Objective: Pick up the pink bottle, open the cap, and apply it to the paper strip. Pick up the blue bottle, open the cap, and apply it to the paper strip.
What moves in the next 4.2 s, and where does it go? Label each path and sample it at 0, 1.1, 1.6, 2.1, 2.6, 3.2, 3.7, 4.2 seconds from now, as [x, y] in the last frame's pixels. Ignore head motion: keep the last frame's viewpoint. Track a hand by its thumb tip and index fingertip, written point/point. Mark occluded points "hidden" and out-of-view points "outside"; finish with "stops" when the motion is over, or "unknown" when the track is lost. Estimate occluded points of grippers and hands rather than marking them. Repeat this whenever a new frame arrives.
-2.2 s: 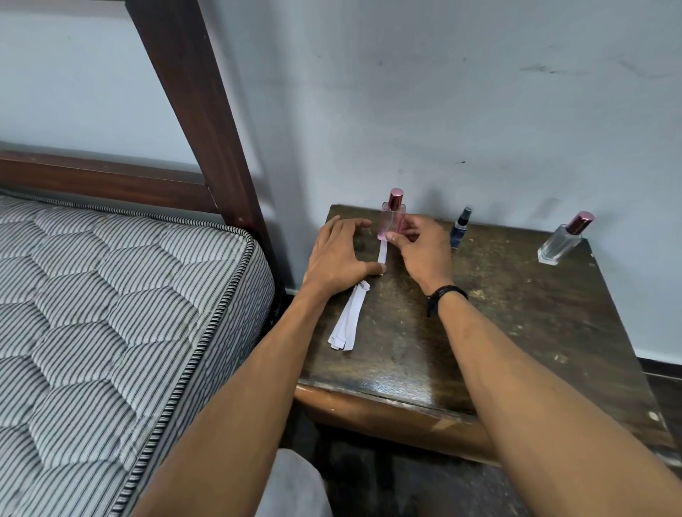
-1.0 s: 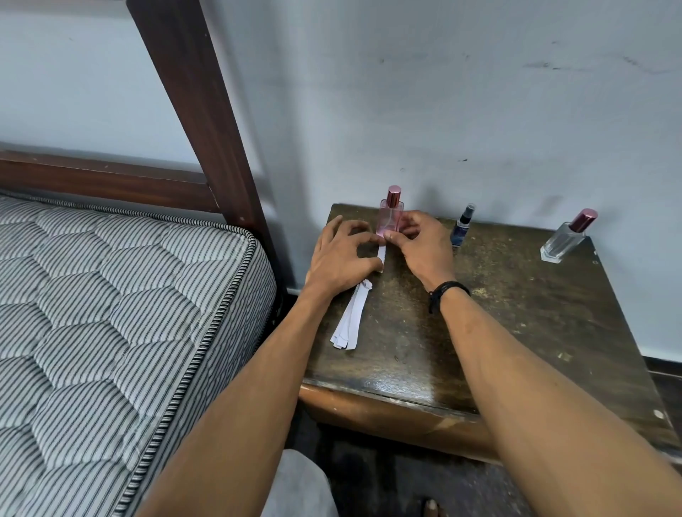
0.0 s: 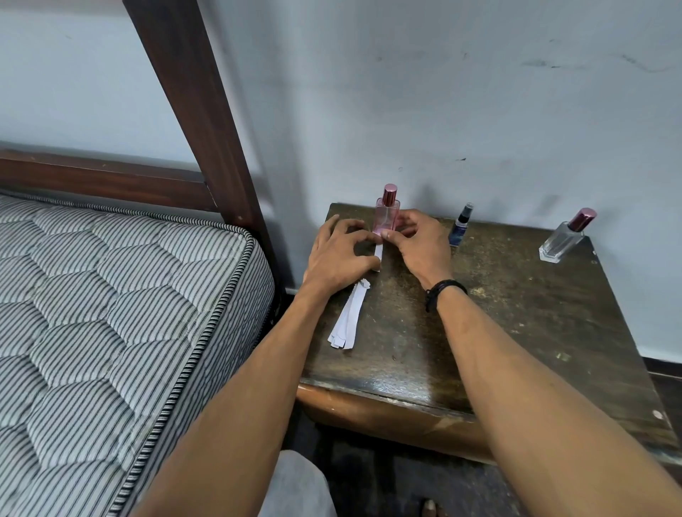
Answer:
bundle of white paper strips: [350, 314] [350, 314] [350, 314] [355, 318] [362, 308] [373, 299] [364, 299] [357, 302]
white paper strip: hidden hidden hidden hidden hidden hidden [391, 308] [408, 295]
left hand: [376, 263]/[381, 239] [365, 251]/[371, 235] [346, 299]/[344, 283] [361, 309]/[354, 283] [361, 297]/[364, 279] [375, 291]/[371, 278] [381, 297]/[373, 268] [385, 288]/[378, 280]
right hand: [381, 231]/[388, 218] [457, 253]/[458, 252] [447, 267]/[458, 262] [395, 333]/[401, 329] [361, 327]/[375, 317] [374, 319]/[382, 301] [389, 313]/[392, 296] [394, 300]/[394, 294]

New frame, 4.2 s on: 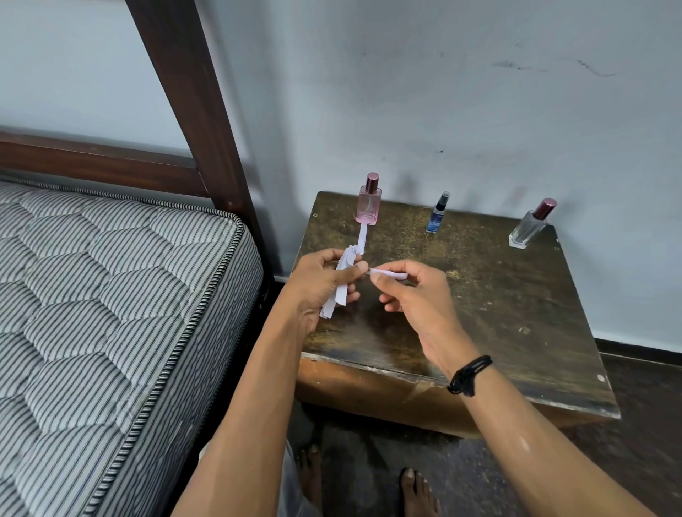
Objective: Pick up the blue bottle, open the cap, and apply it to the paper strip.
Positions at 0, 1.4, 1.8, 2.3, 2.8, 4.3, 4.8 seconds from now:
bundle of white paper strips: [341, 281] [320, 265] [341, 264] [344, 267] [355, 274] [340, 295] [340, 295]
white paper strip: [388, 274] [361, 235] [373, 269] [375, 279] [395, 274] [413, 299] [415, 302]
left hand: [367, 267]/[361, 261] [336, 238]/[346, 244] [354, 262]/[353, 284] [357, 265]/[350, 290] [350, 269]/[352, 276] [350, 261]/[350, 259] [408, 302]/[406, 279]
right hand: [375, 279]/[375, 273] [318, 352]/[310, 358] [379, 278]/[398, 254] [378, 284]/[376, 271] [404, 272]/[399, 273] [439, 338]/[414, 292] [417, 313]/[411, 293]

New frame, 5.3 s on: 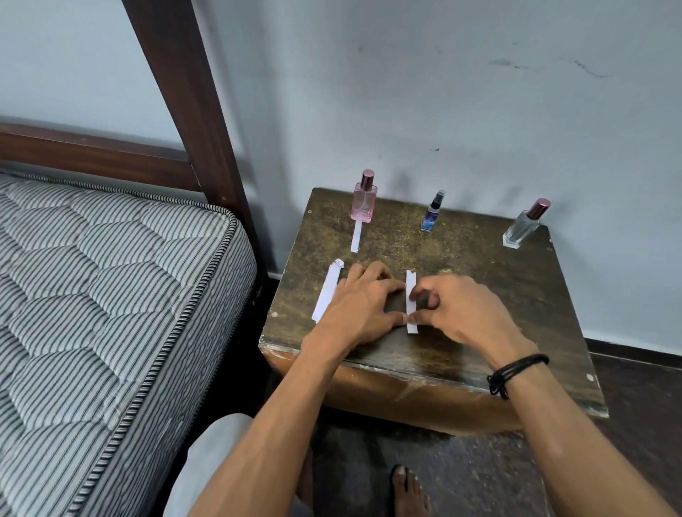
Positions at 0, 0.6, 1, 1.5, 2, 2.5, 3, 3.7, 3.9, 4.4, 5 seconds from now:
white paper strip: [411, 302] [420, 296] [426, 301] [439, 307] stops
small blue spray bottle: [432, 214] [432, 214] [432, 214] [440, 256] [424, 306] [416, 304] [418, 305] [434, 287] [435, 286] [449, 291] [459, 301]
small clear bottle cap: [439, 196] [439, 196] [439, 196] [447, 232] [413, 280] [401, 277] hidden hidden hidden hidden [374, 287]
left hand: [411, 314]/[403, 281] [411, 312]/[409, 278] [409, 312]/[410, 279] [400, 274]/[404, 267] [410, 274]/[417, 267] [397, 270]/[401, 268] [364, 250]/[368, 249] [362, 257]/[377, 253] [370, 259]/[376, 253] [377, 283]/[385, 271] [361, 255]/[368, 241]
right hand: [405, 316]/[410, 299] [432, 262]/[435, 259] [421, 221]/[440, 204] [429, 262]/[427, 255] [420, 305]/[404, 299] [410, 301]/[398, 300] [414, 308]/[404, 308] [433, 286]/[419, 265] [434, 283]/[421, 256] [444, 294]/[443, 248] [450, 288]/[443, 260]

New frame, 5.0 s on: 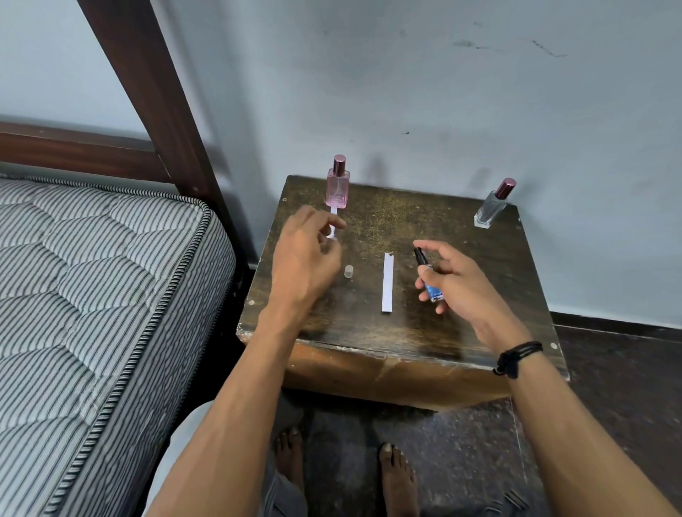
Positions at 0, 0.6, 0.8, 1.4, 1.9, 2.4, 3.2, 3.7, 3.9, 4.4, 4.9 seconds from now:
small blue spray bottle: [429, 279] [420, 284] [412, 275] [410, 279] [410, 289] [409, 288] [406, 289] [414, 279] [412, 279] [409, 278] [414, 254]
left hand: [334, 240]/[341, 225] [388, 300]/[387, 278] [389, 300]/[387, 266] [376, 284]/[387, 268] [389, 309]/[388, 289] [390, 308]/[392, 285] [389, 310]/[391, 286] [390, 310]/[390, 286] [389, 312]/[392, 286] [388, 310]/[392, 286] [389, 301]/[391, 285]
right hand: [422, 268]/[415, 241] [407, 272]/[402, 255] [401, 277]/[394, 259] [410, 279]/[398, 269] [398, 290]/[392, 275] [396, 284]/[395, 271] [392, 284]/[395, 272] [402, 276]/[396, 258] [398, 275]/[394, 259] [392, 274]/[391, 259] [411, 257]/[404, 243]

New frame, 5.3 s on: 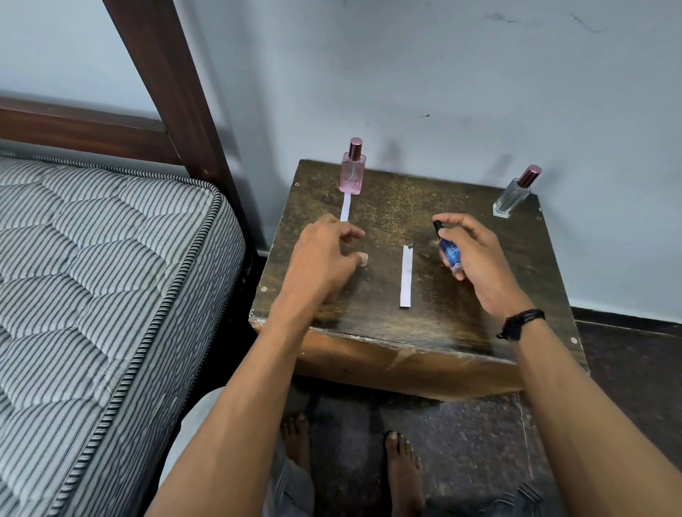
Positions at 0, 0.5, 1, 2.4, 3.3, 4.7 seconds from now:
white paper strip: [406, 276] [406, 276] [406, 276] [406, 276] [408, 274] [412, 226]
small blue spray bottle: [449, 249] [441, 251] [418, 264] [415, 247] [422, 235] [452, 213]
small clear bottle cap: [363, 259] [368, 253] [381, 241] [397, 231] [432, 221] [472, 199]
left hand: [366, 254]/[365, 238] [370, 251]/[375, 246] [378, 241]/[383, 237] [393, 242]/[389, 218] [406, 286]/[409, 263] [410, 235]/[410, 218]
right hand: [444, 231]/[434, 220] [436, 232]/[428, 229] [404, 255]/[397, 252] [407, 259]/[409, 244] [415, 244]/[423, 232] [445, 223]/[458, 206]

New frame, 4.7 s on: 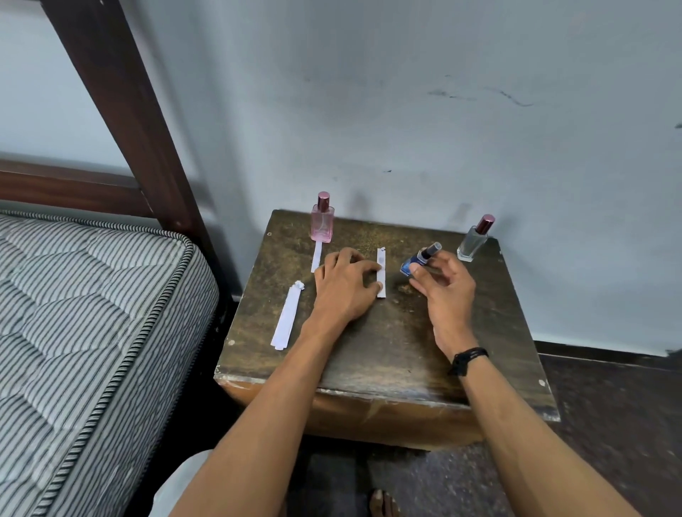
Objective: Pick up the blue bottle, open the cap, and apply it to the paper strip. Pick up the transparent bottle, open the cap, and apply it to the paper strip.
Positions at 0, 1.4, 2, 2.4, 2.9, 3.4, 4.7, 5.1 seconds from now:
bundle of white paper strips: [288, 316] [288, 316] [288, 316] [288, 316] [288, 316] [288, 316] [301, 307] [313, 304]
small blue spray bottle: [417, 261] [394, 233] stops
small clear bottle cap: [434, 248] [399, 216] stops
left hand: [380, 282]/[380, 265] [387, 273]/[387, 258] [386, 274]/[386, 258] [386, 271]/[384, 257] [379, 272]/[383, 260] [378, 289]/[386, 282] [297, 325]/[295, 309] [303, 320]/[308, 305]
right hand: [411, 270]/[422, 254] [394, 239]/[395, 220] [392, 246]/[400, 215] [402, 251]/[409, 219] [420, 263]/[420, 241] [424, 308]/[423, 291] [376, 330]/[381, 322] [360, 334]/[366, 325]

